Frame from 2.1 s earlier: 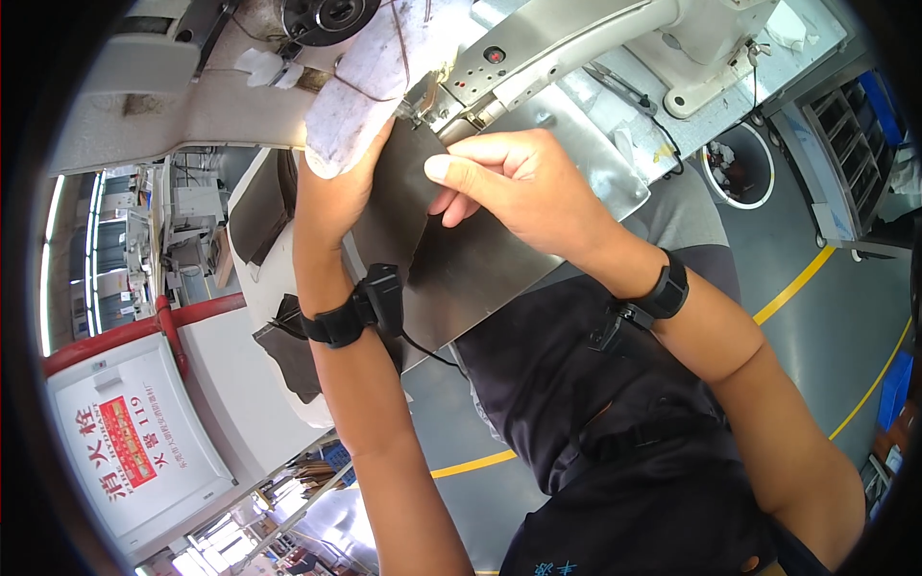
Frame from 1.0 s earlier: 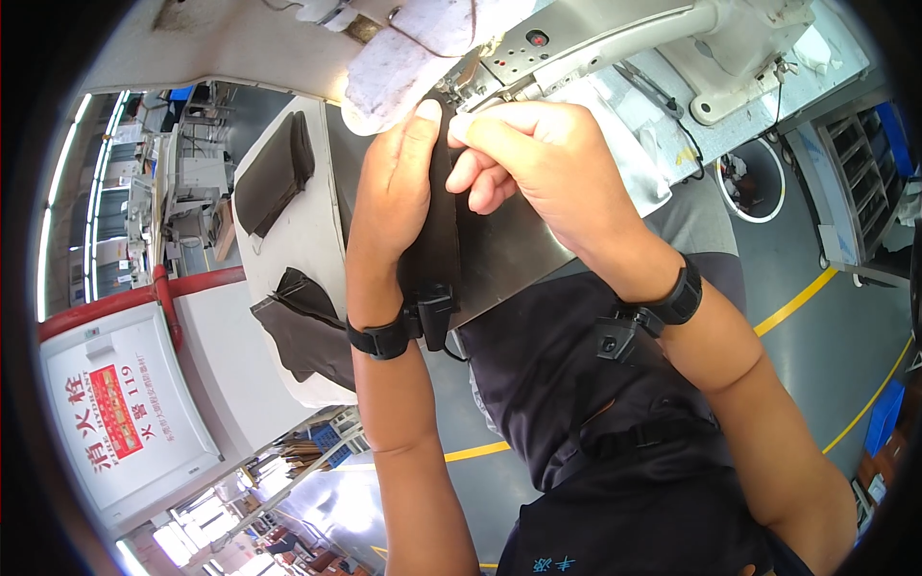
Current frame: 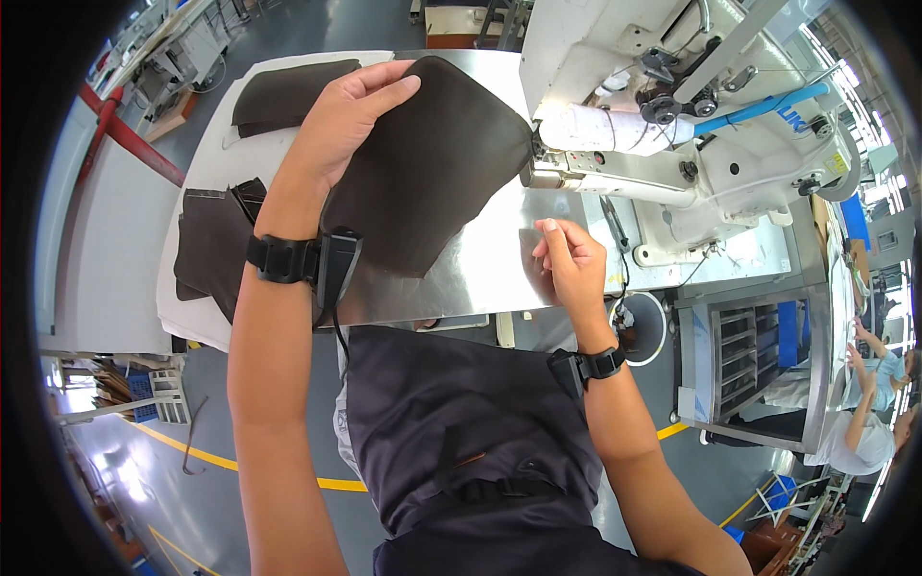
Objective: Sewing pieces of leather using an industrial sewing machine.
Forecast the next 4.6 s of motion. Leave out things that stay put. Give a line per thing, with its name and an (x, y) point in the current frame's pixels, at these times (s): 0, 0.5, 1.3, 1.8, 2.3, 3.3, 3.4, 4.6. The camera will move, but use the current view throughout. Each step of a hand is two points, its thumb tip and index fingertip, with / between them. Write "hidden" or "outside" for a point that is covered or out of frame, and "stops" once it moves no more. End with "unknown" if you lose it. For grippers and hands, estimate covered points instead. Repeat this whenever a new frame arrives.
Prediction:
dark brown leather piece: (425, 166) (415, 161) (420, 177) (431, 212) (425, 216) (433, 225) (438, 219) (432, 241)
left hand: (414, 78)/(419, 67) (404, 64)/(421, 58) (386, 90)/(401, 76) (369, 194)/(372, 190) (364, 192)/(367, 188) (381, 200)/(396, 188) (388, 256)/(394, 235) (379, 333)/(390, 300)

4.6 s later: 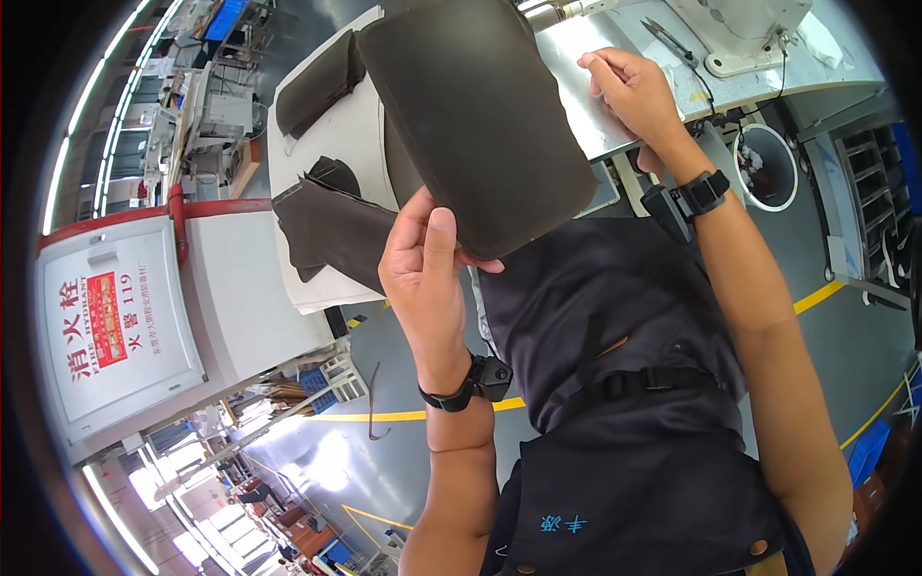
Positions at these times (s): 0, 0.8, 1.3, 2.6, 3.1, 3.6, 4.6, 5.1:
dark brown leather piece: (478, 118) (486, 121) (493, 126) (453, 81) stops
dark brown leather piece: (346, 235) (346, 235) (346, 235) (346, 235) (344, 220) (350, 223) (323, 235) (237, 280)
left hand: (438, 212)/(447, 182) (437, 206)/(442, 177) (440, 205)/(440, 173) (333, 177)/(327, 166) (432, 211)/(368, 203) (418, 226)/(402, 230) (287, 308)/(275, 285) (211, 404)/(195, 367)
right hand: (585, 61)/(588, 81) (587, 60)/(582, 69) (587, 60)/(580, 65) (590, 61)/(583, 66) (588, 59)/(582, 68) (585, 89)/(585, 94) (403, 207)/(414, 216) (394, 201)/(404, 213)

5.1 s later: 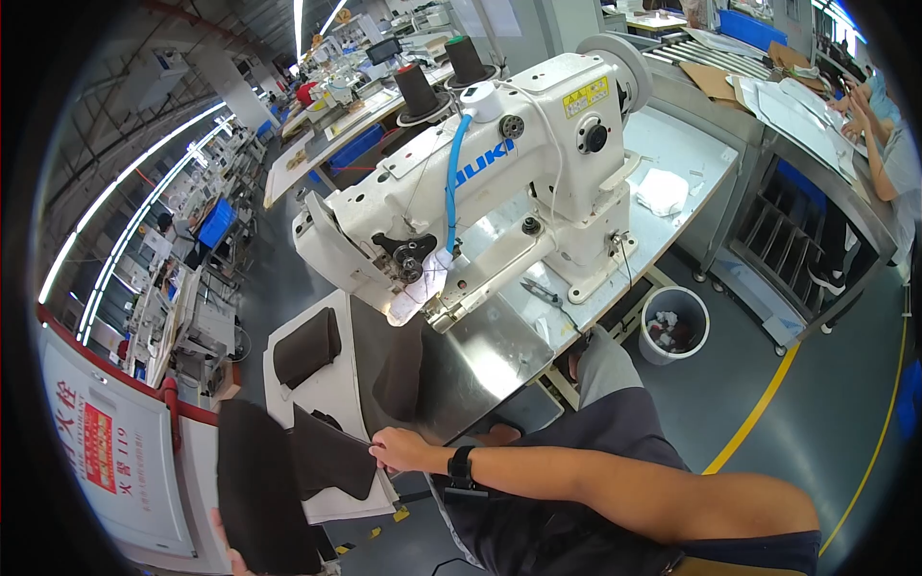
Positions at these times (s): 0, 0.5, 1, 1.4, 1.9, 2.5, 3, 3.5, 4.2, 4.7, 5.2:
dark brown leather piece: (262, 487) (453, 461) (461, 425) (444, 417) (434, 373) (427, 363) (423, 359) (421, 355) (425, 361) (429, 366) (432, 366)
left hand: (239, 558)/(224, 533) (359, 473)/(381, 455) (363, 446)/(380, 430) (358, 436)/(370, 424) (415, 346)/(407, 340) (418, 323)/(417, 323) (413, 320)/(415, 321) (413, 319)/(413, 314) (410, 328)/(404, 314) (418, 335)/(409, 310) (421, 331)/(411, 309)
right hand: (373, 450)/(381, 458) (513, 397)/(483, 418) (515, 390)/(504, 390) (499, 383)/(486, 385) (465, 343)/(453, 352) (440, 332)/(434, 342) (435, 329)/(437, 347) (434, 332)/(432, 340) (435, 339)/(437, 342) (440, 340)/(440, 347) (442, 334)/(437, 341)

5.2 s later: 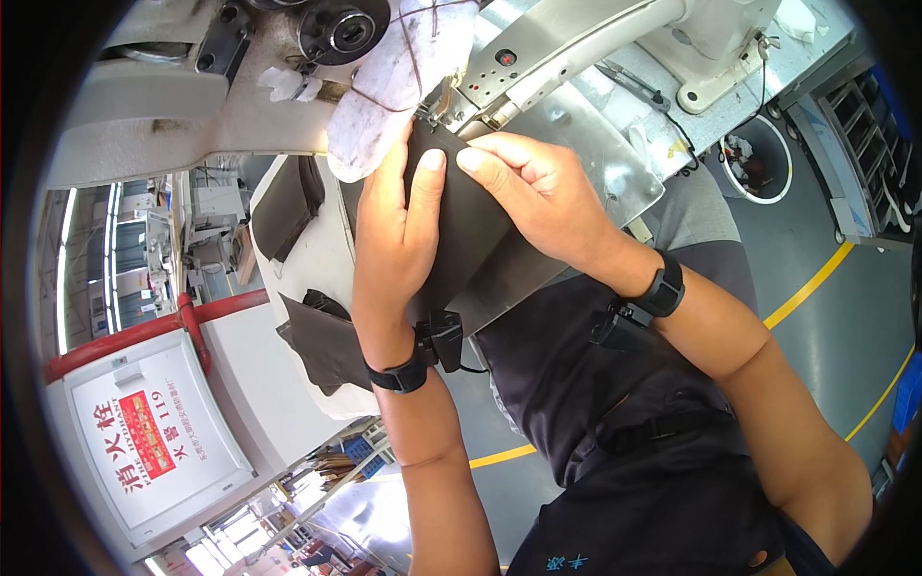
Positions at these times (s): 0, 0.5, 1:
dark brown leather piece: (458, 230) (432, 207) (427, 216)
left hand: (429, 155)/(408, 117) (405, 127)/(427, 138) (433, 145)/(429, 114)
right hand: (470, 157)/(461, 169) (460, 155)/(453, 186) (445, 183)/(434, 207)

